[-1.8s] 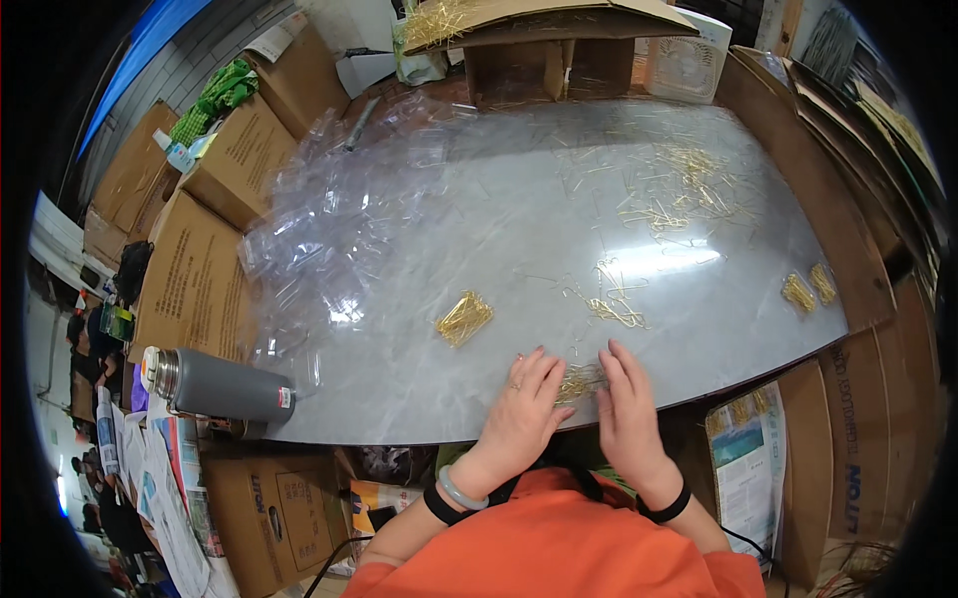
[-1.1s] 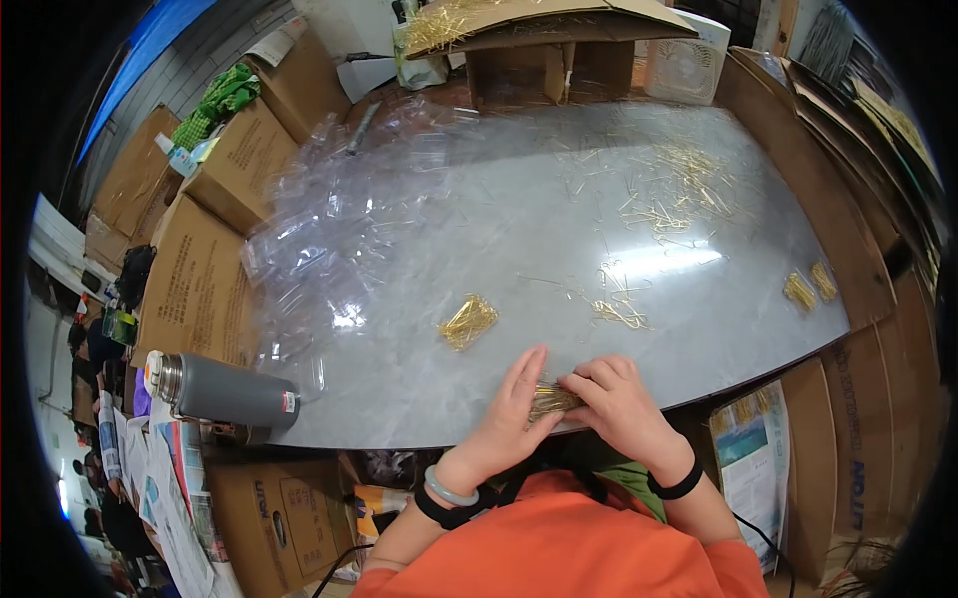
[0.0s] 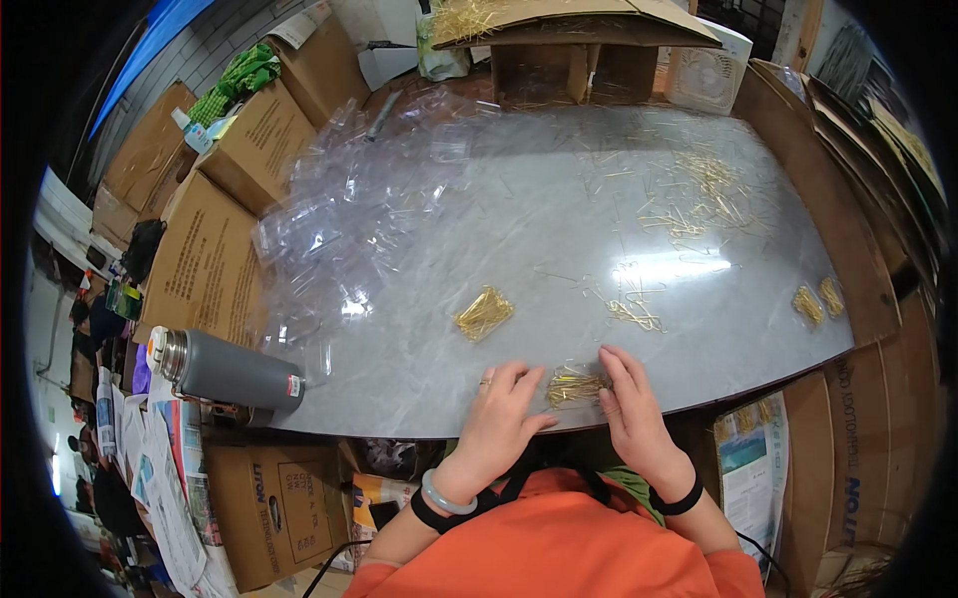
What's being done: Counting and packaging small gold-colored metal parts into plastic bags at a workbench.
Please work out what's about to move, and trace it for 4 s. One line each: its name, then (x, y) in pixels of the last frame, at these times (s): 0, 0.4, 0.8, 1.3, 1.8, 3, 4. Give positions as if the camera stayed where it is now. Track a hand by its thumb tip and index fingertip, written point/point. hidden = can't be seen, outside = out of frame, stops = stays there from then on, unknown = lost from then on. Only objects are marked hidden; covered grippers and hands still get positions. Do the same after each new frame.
left hand: (549, 413)/(540, 367) (556, 411)/(545, 374) (533, 412)/(526, 383) (561, 415)/(564, 370) (560, 407)/(575, 370) (568, 410)/(575, 369) (568, 407)/(566, 349)
right hand: (592, 402)/(596, 357) (577, 405)/(575, 365) (565, 410)/(566, 368) (592, 400)/(591, 343) (588, 402)/(599, 347) (627, 292)/(638, 284) (549, 283)/(539, 272)

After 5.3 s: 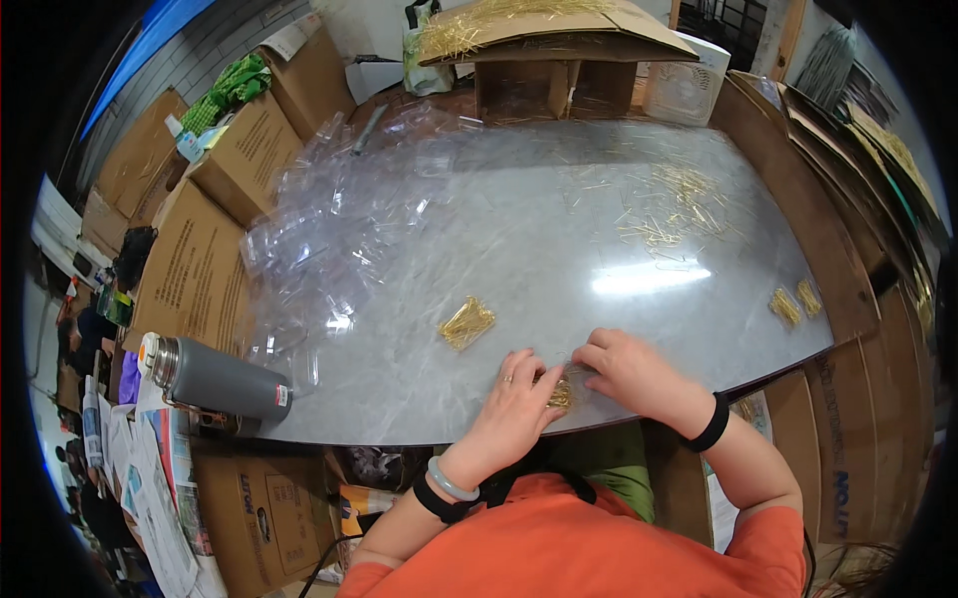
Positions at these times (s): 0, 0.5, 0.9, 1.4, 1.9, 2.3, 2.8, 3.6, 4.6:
bundle of gold metal hooks: (560, 393) (558, 390) (562, 388) (563, 390) (562, 390) (550, 390) (535, 388) (541, 388) (506, 471)
clear plastic pack of gold hooks: (467, 321) (467, 321) (467, 321) (467, 321) (467, 321) (467, 321) (467, 321) (468, 329) (500, 475)
left hand: (556, 412)/(558, 363) (551, 412)/(549, 366) (554, 410)/(551, 367) (555, 409)/(554, 371) (541, 412)/(552, 370) (541, 409)/(547, 358) (534, 409)/(530, 365) (446, 341)/(445, 346) (491, 472)/(495, 476)
right hand: (592, 384)/(579, 361) (583, 372)/(578, 365) (590, 375)/(580, 358) (597, 384)/(592, 361) (582, 406)/(574, 364) (559, 411)/(554, 370) (566, 406)/(553, 372) (561, 401)/(556, 371) (534, 474)/(519, 455)

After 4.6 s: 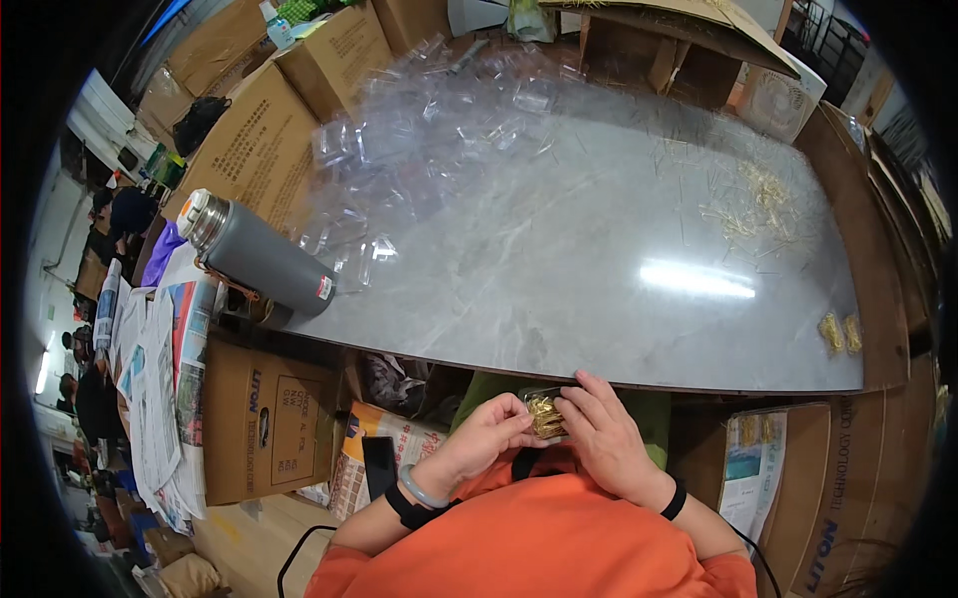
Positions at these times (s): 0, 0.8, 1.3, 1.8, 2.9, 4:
clear plastic pack of gold hooks: (543, 414) (613, 330) (620, 326) (622, 329) (615, 325) (610, 330)
left hand: (528, 412)/(530, 418) (602, 356)/(599, 300) (600, 360)/(603, 310) (597, 365)/(606, 314) (600, 363)/(598, 312) (585, 381)/(585, 315)
right hand: (572, 424)/(563, 400) (629, 349)/(650, 305) (644, 345)/(650, 315) (641, 329)/(645, 305) (631, 336)/(637, 313) (595, 353)/(608, 323)

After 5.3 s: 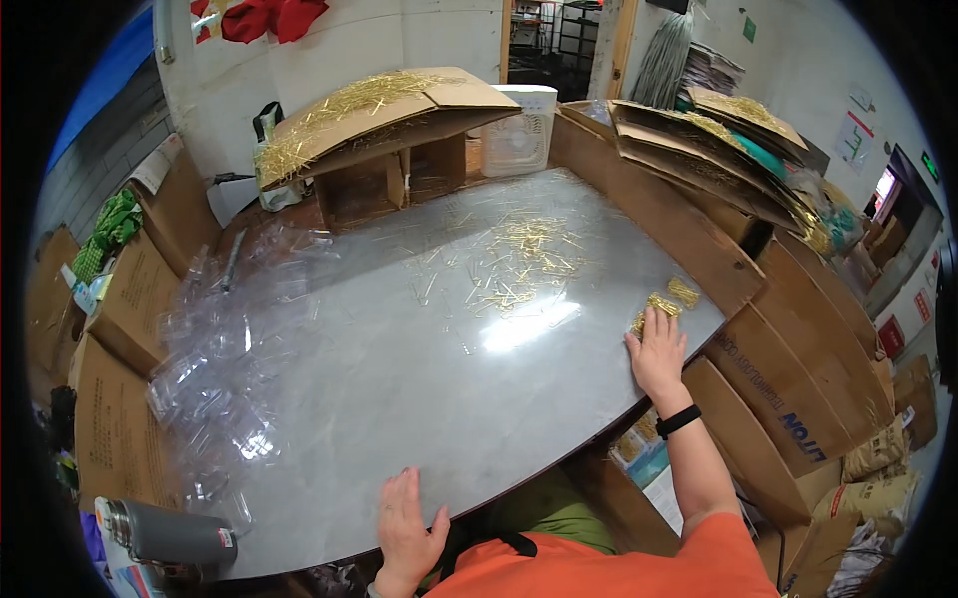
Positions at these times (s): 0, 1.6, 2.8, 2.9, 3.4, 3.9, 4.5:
scattered pile of gold metal hooks: (522, 257) (522, 257) (522, 257) (408, 343) (421, 334) stops
left hand: (443, 510)/(413, 470) (447, 508)/(417, 465) (463, 510)/(421, 463) (465, 513)/(421, 464) (465, 502)/(432, 459) (419, 492)/(399, 452) (430, 493)/(404, 450)
right hand: (627, 337)/(652, 308) (576, 209)/(601, 200) (398, 257)/(404, 232) (386, 277)/(387, 251) (460, 315)/(465, 280) (443, 485)/(426, 440) (456, 475)/(442, 446)

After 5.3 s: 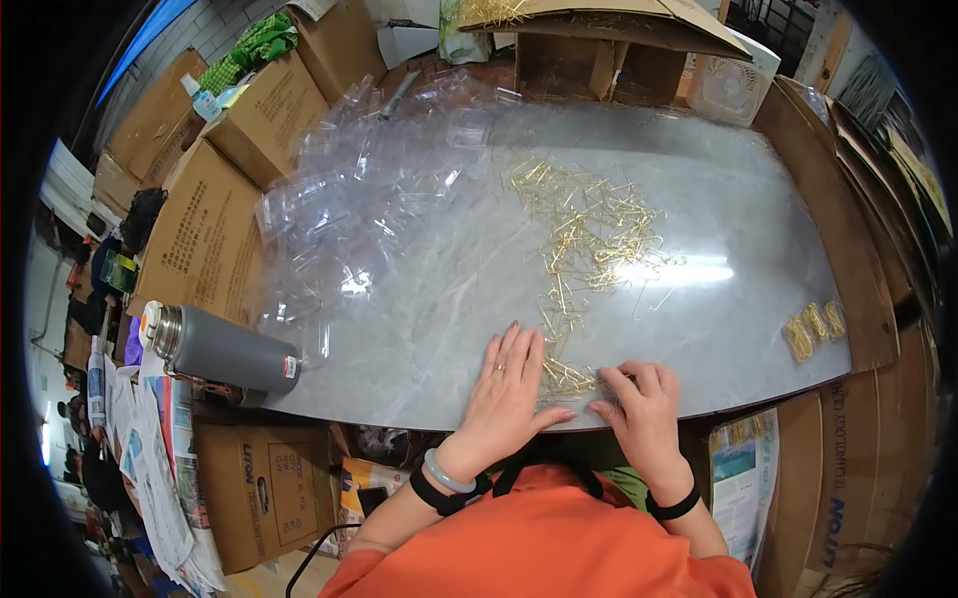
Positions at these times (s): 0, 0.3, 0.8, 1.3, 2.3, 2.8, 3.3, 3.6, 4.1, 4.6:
bundle of gold metal hooks: (564, 380) (559, 390) (570, 392) (572, 384) (577, 389) (578, 385) (579, 389) (581, 390) (578, 392) (541, 384)
left hand: (568, 409)/(543, 335) (568, 413)/(565, 354) (569, 414)/(572, 360) (571, 405)/(566, 355) (590, 419)/(576, 352) (593, 425)/(570, 343) (579, 418)/(575, 356) (579, 417)/(578, 360) (575, 418)/(572, 357) (532, 423)/(538, 348)
right hand: (600, 403)/(604, 373) (586, 400)/(573, 373) (599, 377)/(591, 357) (601, 375)/(588, 350) (625, 351)/(628, 329) (600, 384)/(604, 357) (600, 406)/(600, 363) (611, 407)/(608, 370) (604, 410)/(603, 360) (565, 406)/(561, 376)

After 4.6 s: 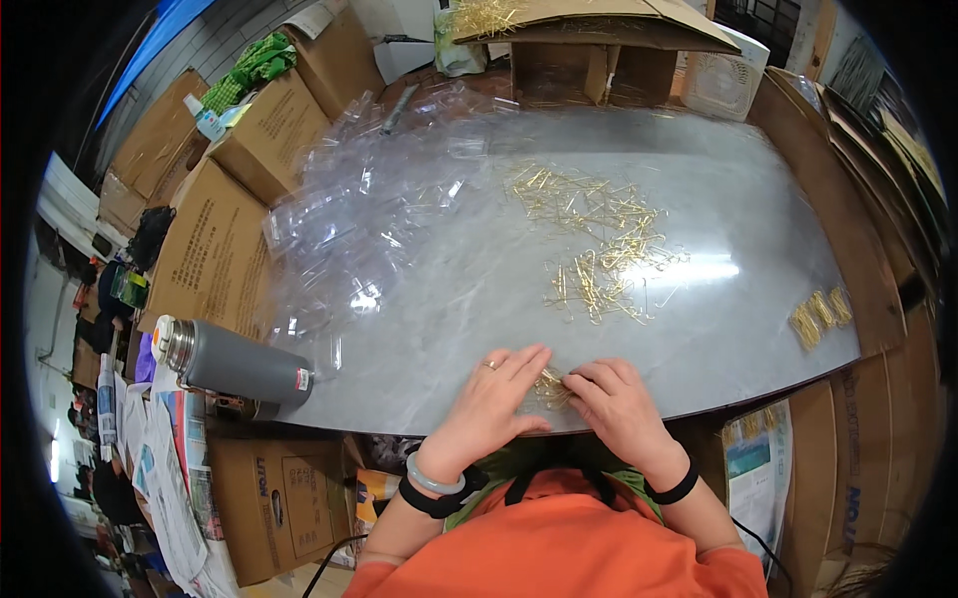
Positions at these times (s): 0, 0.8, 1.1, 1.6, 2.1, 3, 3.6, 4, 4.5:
bundle of gold metal hooks: (551, 387) (552, 379) (572, 379) (564, 395) (582, 386) (583, 395) (579, 393) (581, 392) (574, 398)
left hand: (544, 426)/(546, 352) (542, 402)/(544, 350) (554, 400)/(561, 357) (555, 409)/(563, 365) (552, 402)/(568, 368) (565, 408)/(568, 380) (564, 403)/(568, 377) (561, 405)/(568, 380) (556, 412)/(564, 392)
right hand: (576, 408)/(570, 378) (570, 406)/(564, 367) (585, 402)/(585, 362) (580, 407)/(572, 367) (606, 330)/(602, 302) (611, 324)/(604, 307) (598, 348)/(579, 331) (611, 330)/(593, 309) (641, 395)/(644, 387)

